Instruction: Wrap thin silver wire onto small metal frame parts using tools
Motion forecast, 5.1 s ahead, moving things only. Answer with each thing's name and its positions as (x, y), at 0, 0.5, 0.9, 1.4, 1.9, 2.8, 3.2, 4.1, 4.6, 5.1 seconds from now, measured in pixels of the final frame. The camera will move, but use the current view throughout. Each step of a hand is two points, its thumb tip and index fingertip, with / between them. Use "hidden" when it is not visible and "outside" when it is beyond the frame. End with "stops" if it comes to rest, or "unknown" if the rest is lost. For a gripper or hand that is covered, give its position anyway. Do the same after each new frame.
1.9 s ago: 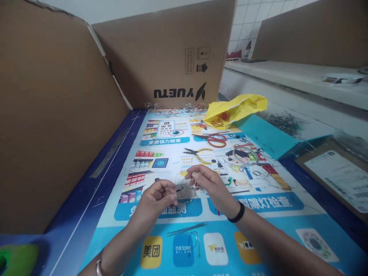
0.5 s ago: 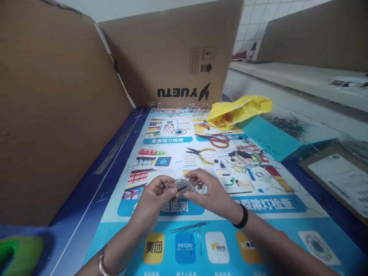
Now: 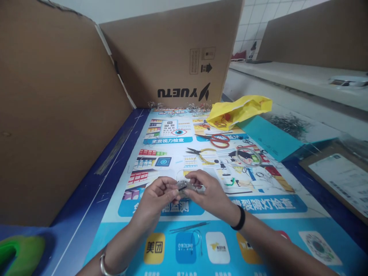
right hand: (188, 190)/(187, 178) (189, 187)/(187, 180) (189, 187)/(188, 177) (190, 187)/(188, 173) (193, 188)/(188, 172) (194, 190)/(185, 169) (194, 189)/(185, 169) (191, 189)/(188, 174) stops

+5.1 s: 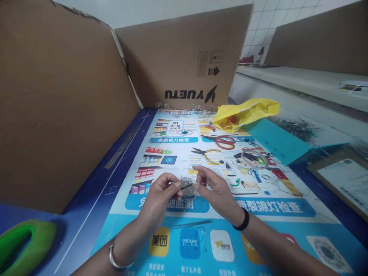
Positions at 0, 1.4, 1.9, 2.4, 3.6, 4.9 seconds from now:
right hand: (196, 184)/(193, 169) (196, 184)/(191, 171) (197, 186)/(192, 170) (196, 186)/(191, 171) (194, 188)/(190, 174) (201, 195)/(189, 179)

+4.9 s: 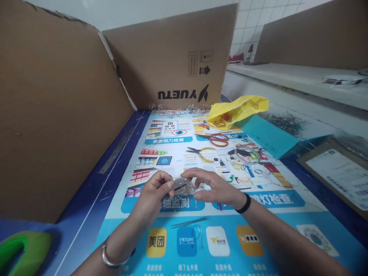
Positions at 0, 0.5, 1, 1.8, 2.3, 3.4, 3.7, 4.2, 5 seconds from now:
silver wire frame with black stem: (183, 187) (181, 190) (182, 190) (180, 184) (179, 181) stops
right hand: (194, 194)/(183, 179) (193, 188)/(185, 180) (190, 187)/(187, 184) (194, 175)/(187, 179) (187, 189)/(184, 171) (192, 181)/(186, 172) (192, 182)/(187, 171) (192, 182)/(188, 171) (198, 171)/(195, 167)

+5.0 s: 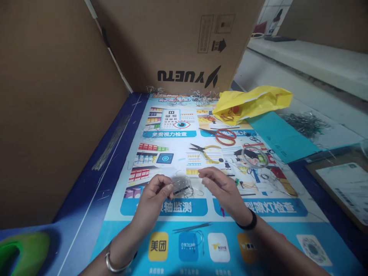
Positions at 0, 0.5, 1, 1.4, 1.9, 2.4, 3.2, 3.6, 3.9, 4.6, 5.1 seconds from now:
yellow-handled pliers: (206, 151) (206, 151) (204, 150) (203, 154) (205, 180) (203, 183) (203, 187) stops
left hand: (172, 184)/(170, 187) (170, 184)/(169, 187) (168, 180)/(166, 184) (168, 180)/(166, 184) (168, 181)/(168, 184) (169, 183)/(170, 187) (173, 185)/(172, 185) (174, 187)/(173, 185) (175, 186)/(173, 187) (176, 189)/(176, 184) (175, 190)/(177, 181)
right hand: (205, 179)/(201, 174) (205, 163)/(206, 149) (206, 155)/(204, 148) (201, 156)/(204, 157) (211, 184)/(206, 183) (207, 186)/(204, 184) (205, 188)/(201, 187) stops

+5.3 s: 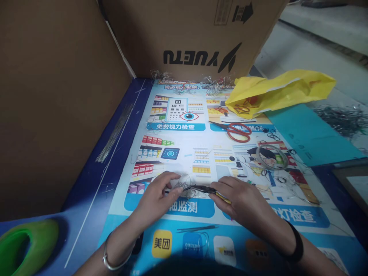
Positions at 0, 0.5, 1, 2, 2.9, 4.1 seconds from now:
silver wire frame with black stem: (185, 187) (187, 188) (188, 190) (186, 188) (187, 192) (186, 195)
left hand: (180, 189)/(182, 177) (186, 184)/(189, 173) (190, 179)/(191, 181) (184, 180)/(185, 183) (184, 183)/(185, 185) (186, 185)/(185, 187)

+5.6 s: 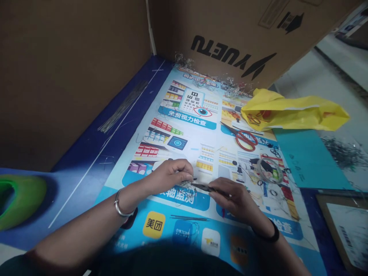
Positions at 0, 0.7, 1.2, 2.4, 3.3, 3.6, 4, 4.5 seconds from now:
silver wire frame with black stem: (187, 189) (192, 193) (191, 194) (187, 200) (193, 197) (190, 198) stops
yellow-handled pliers: (210, 189) (208, 192) (207, 194) (205, 200) (207, 196) stops
left hand: (192, 175)/(191, 179) (191, 179)/(189, 181) (191, 181)/(190, 183) (189, 187)/(189, 189) (190, 184)/(187, 186) (190, 185)/(188, 188) stops
right hand: (212, 194)/(208, 191) (210, 197)/(206, 192) (208, 199)/(205, 195) (204, 205)/(200, 202) (210, 202)/(205, 199) (207, 202)/(204, 200) stops

